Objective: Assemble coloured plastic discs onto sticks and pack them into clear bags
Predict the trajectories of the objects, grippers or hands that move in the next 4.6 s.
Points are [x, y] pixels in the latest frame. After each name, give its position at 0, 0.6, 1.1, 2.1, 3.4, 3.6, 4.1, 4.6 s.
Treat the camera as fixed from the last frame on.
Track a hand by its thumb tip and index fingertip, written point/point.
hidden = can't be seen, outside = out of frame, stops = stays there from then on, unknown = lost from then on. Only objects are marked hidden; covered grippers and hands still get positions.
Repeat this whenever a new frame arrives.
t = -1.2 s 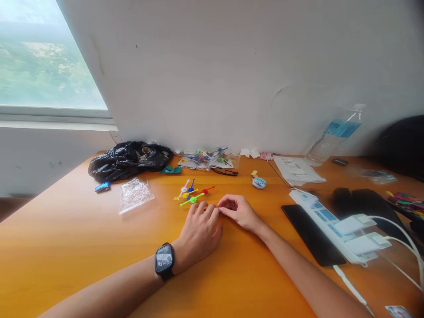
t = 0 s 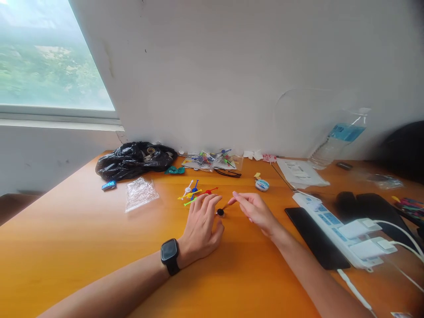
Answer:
clear zip bag: [141, 194] [141, 194] [136, 210] [185, 161] [192, 164] [192, 165] [199, 166] [200, 166]
left hand: [217, 221]/[224, 199] [156, 171]/[152, 169] [150, 184]/[147, 180] [168, 140]/[162, 154] [168, 137]/[168, 146] [169, 138]/[170, 146] [203, 187]/[200, 140] [197, 182]/[196, 140]
right hand: [233, 192]/[230, 204] [240, 186]/[240, 198] [239, 188]/[238, 199] [217, 160]/[212, 149] [208, 164]/[207, 151] [204, 165]/[208, 151] [203, 169]/[206, 153] [211, 166]/[212, 151]

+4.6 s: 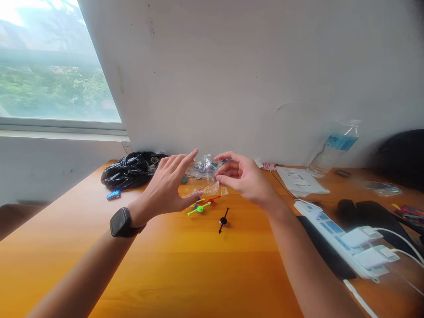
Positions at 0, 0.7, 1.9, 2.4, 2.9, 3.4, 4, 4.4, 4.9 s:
clear zip bag: [205, 176] [202, 176] [204, 178] [201, 179] [202, 176] [207, 181] [200, 185] [200, 185] [204, 187]
black disc on stick: [224, 222] [224, 221] [202, 186] [191, 192] [196, 194] [217, 193] [205, 194] [203, 197] [204, 201]
red disc on stick: [211, 201] [211, 201] [211, 201] [211, 201] [211, 201] [211, 201] [211, 201] [215, 198] [245, 160]
left hand: [201, 191]/[201, 152] [198, 191]/[199, 159] [202, 193]/[203, 159] [200, 192]/[201, 155] [207, 195]/[193, 151] [207, 201]/[203, 163] [201, 195]/[203, 193] [201, 194]/[203, 191] [201, 200]/[204, 196]
right hand: [215, 176]/[215, 162] [229, 208]/[225, 203] [216, 181]/[215, 183] [215, 180]/[208, 174] [216, 168]/[211, 169] [221, 163]/[216, 168] [216, 190]/[212, 188] [220, 200]/[216, 198] [236, 166]/[241, 157]

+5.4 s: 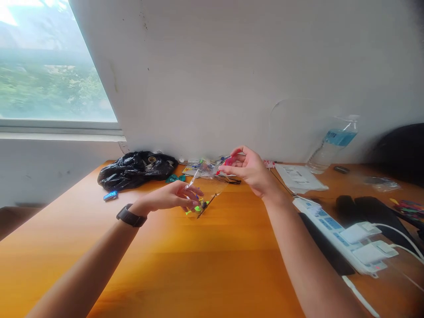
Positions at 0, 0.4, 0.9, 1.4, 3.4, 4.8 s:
clear zip bag: [206, 188] [209, 189] [207, 188] [202, 189] [189, 184] [199, 187]
black disc on stick: [204, 205] [206, 207] [204, 205] [212, 203] [184, 192] [190, 204]
red disc on stick: [229, 162] [221, 167] [207, 196] [207, 195] [181, 188] [191, 197]
green disc on stick: [197, 208] [197, 208] [197, 208] [197, 208] [199, 207] [212, 174]
left hand: [199, 204]/[204, 197] [199, 206]/[206, 197] [201, 203]/[208, 198] [203, 204]/[212, 195] [190, 174]/[189, 175] [192, 172]/[203, 180]
right hand: [220, 168]/[233, 158] [216, 174]/[227, 165] [221, 168]/[220, 170] [215, 175]/[216, 180] [200, 212]/[196, 213] [217, 171]/[217, 171]

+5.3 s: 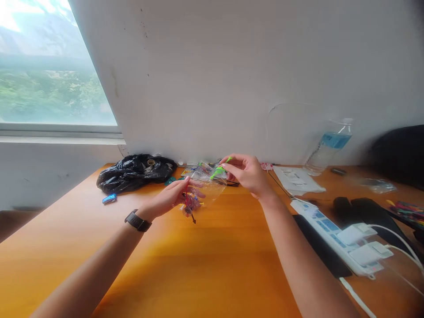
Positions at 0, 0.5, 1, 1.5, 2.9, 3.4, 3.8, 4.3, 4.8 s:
clear zip bag: [202, 190] [199, 191] [199, 191] [203, 190] [181, 197] [182, 214] [181, 215] [184, 214] [185, 213]
black disc on stick: [189, 210] [191, 209] [193, 204] [207, 201] hidden [184, 222] stops
red disc on stick: [189, 202] [191, 202] [192, 199] [201, 196] [174, 210] [177, 220] stops
green disc on stick: [219, 170] [216, 181] [207, 197] [211, 195] [186, 205] [190, 216] [190, 218] stops
yellow disc on stick: [186, 207] [186, 207] [186, 207] [186, 207] hidden hidden hidden [194, 206] [192, 190]
left hand: [192, 178]/[203, 187] [192, 179]/[205, 179] [192, 178]/[205, 178] [201, 198]/[206, 177] [185, 183]/[185, 186] [167, 194]/[184, 201] [172, 196]/[185, 204] [178, 214]/[185, 205] [174, 206]/[189, 205]
right hand: [222, 164]/[222, 166] [217, 167]/[217, 174] [211, 179]/[210, 188] [207, 180]/[208, 186] [194, 196]/[196, 191] [190, 208]/[189, 212] [192, 198]/[192, 202] [202, 208]/[203, 208] [202, 183]/[202, 186]

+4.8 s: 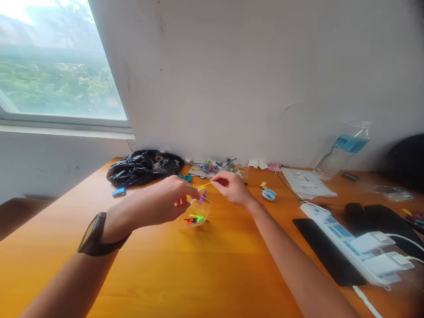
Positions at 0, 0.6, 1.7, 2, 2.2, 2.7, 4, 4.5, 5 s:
clear zip bag: [197, 212] [200, 216] [199, 213] [196, 217] [195, 219] [195, 215] [197, 221] [193, 214] [193, 226]
green disc on stick: [200, 218] [206, 221] [207, 216] [202, 223] [196, 222] [199, 218] [206, 222] [198, 220] [201, 233]
yellow disc on stick: [201, 188] [198, 203] [198, 213] [193, 221] [191, 220] [191, 217] [196, 221] [188, 215] [191, 225]
blue disc on stick: [203, 198] [203, 198] [201, 203] [201, 204] [203, 199] [210, 197] [202, 215] [196, 216] [199, 223]
left hand: [185, 204]/[200, 204] [190, 208]/[202, 204] [179, 196]/[192, 200] [183, 203]/[193, 207] [180, 204]/[196, 211] [187, 203]/[198, 210] [184, 203]/[198, 208] [183, 203]/[193, 205] [184, 205]/[194, 205]
right hand: [212, 182]/[211, 185] [212, 193]/[206, 196] [209, 207]/[210, 214] [208, 201]/[205, 207] [211, 186]/[204, 187] [216, 196]/[212, 198] [206, 204]/[206, 209] [212, 187]/[206, 191] [205, 196]/[204, 201]

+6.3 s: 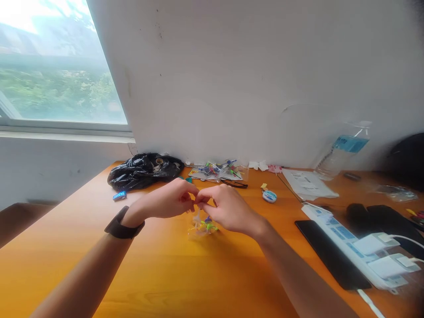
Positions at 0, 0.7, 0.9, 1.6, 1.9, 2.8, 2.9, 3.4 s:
clear zip bag: [201, 223] [204, 211] [204, 209] [212, 197] [211, 201] [208, 188] [207, 187] [211, 185]
green disc on stick: [211, 227] [210, 221] [212, 215] [219, 205] [216, 208] [215, 200] [215, 198] [218, 197]
yellow disc on stick: [204, 226] [202, 222] [204, 216] [208, 208] [209, 205] [207, 197] [207, 196] [210, 195]
blue disc on stick: [208, 220] [214, 212] [214, 208] [217, 199] [214, 200] [212, 191] [211, 190] [215, 189]
white disc on stick: [197, 219] [199, 212] [199, 209] [209, 201] [206, 203] [202, 194] stops
left hand: [186, 204]/[191, 209] [195, 195]/[195, 199] [194, 195]/[195, 199] [200, 201]/[203, 177] [209, 198]/[206, 197] [199, 171]/[200, 174] [198, 170]/[198, 166] [193, 169]/[197, 167]
right hand: [204, 206]/[197, 213] [223, 196]/[218, 202] [224, 196]/[219, 202] [220, 192]/[216, 196] [218, 186]/[215, 187] [219, 173]/[219, 175] [220, 171]/[221, 170] [226, 169]/[223, 170]

